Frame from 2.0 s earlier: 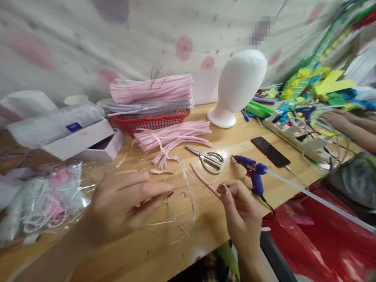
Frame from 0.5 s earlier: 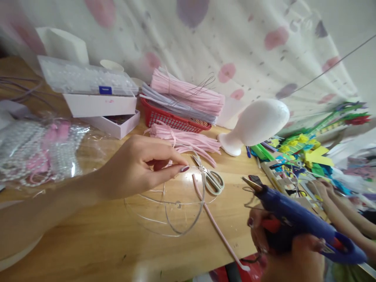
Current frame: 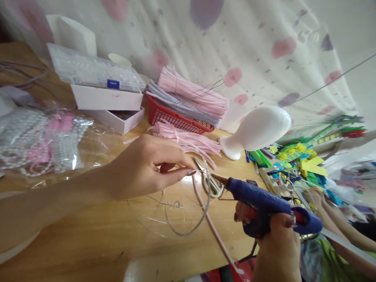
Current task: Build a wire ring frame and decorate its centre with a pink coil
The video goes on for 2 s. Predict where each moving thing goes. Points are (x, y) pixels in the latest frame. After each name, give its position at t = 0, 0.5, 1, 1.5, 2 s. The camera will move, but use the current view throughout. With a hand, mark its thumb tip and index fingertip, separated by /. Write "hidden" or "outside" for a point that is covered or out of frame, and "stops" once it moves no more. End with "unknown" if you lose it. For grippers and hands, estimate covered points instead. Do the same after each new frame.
blue hot glue gun: (267, 205) (267, 205) (264, 199) (268, 211) (266, 221)
right hand: (269, 208)/(247, 224) (270, 207)/(246, 218) (260, 199)/(246, 209) (265, 217)/(241, 213) (272, 226)/(246, 221)

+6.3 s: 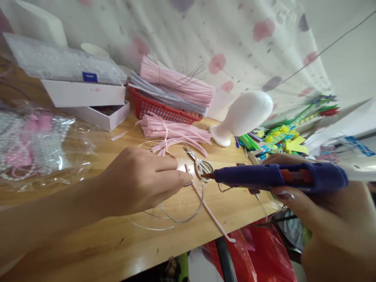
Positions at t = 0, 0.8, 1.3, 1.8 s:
right hand: (263, 185)/(269, 182) (262, 181)/(257, 173) (264, 182)/(247, 167) (263, 182)/(264, 172)

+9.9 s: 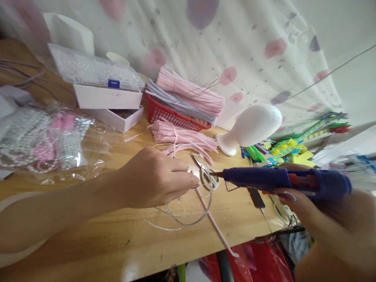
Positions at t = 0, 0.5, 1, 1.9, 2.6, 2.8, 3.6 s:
silver wire ring frame: (176, 187) (180, 183) (181, 181) (190, 180) (186, 179) stops
blue hot glue gun: hidden (269, 178) (269, 184) (242, 195) stops
left hand: (190, 180)/(188, 186) (194, 180)/(196, 181) (193, 177)/(199, 176) (199, 176)/(200, 177) (198, 178)/(198, 178) (198, 178)/(197, 179) (193, 177)/(199, 180)

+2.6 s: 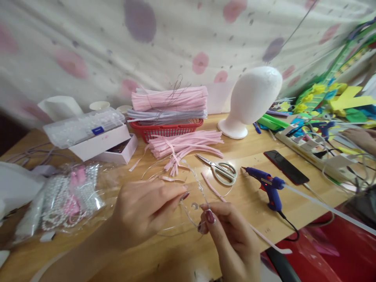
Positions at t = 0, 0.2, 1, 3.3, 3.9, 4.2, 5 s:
silver wire ring frame: (176, 196) (176, 195) (176, 196) (182, 200) (184, 199) (183, 200) (170, 208)
left hand: (182, 193)/(186, 192) (181, 194)/(187, 193) (180, 193)/(188, 194) (182, 196)/(190, 198) (180, 200)/(184, 214) unknown
right hand: (208, 212)/(201, 211) (208, 211)/(202, 212) (205, 214)/(197, 218) (210, 224)/(207, 237) (213, 220)/(208, 231) (209, 217)/(204, 231) (228, 187)/(201, 176)

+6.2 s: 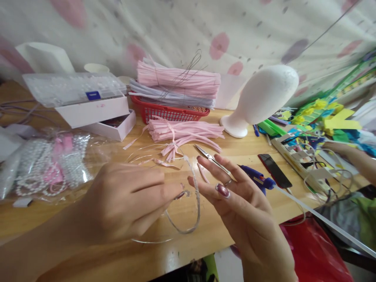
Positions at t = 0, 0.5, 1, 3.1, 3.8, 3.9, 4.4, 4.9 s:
silver wire ring frame: (168, 195) (166, 197) (164, 197) (182, 158) (193, 150) (196, 149) (192, 141) (200, 138)
left hand: (171, 187)/(180, 192) (174, 191)/(184, 195) (170, 192)/(180, 199) (165, 228)/(170, 213) (219, 171)/(210, 168) (227, 170)/(210, 170) (208, 165)/(216, 159) (239, 152)/(227, 149)
right hand: (222, 185)/(222, 157) (194, 189)/(205, 160) (191, 190)/(209, 150) (231, 153)/(234, 143) (242, 147)/(250, 149) (244, 148)/(251, 150) (230, 152)/(237, 152) (244, 156)/(253, 158)

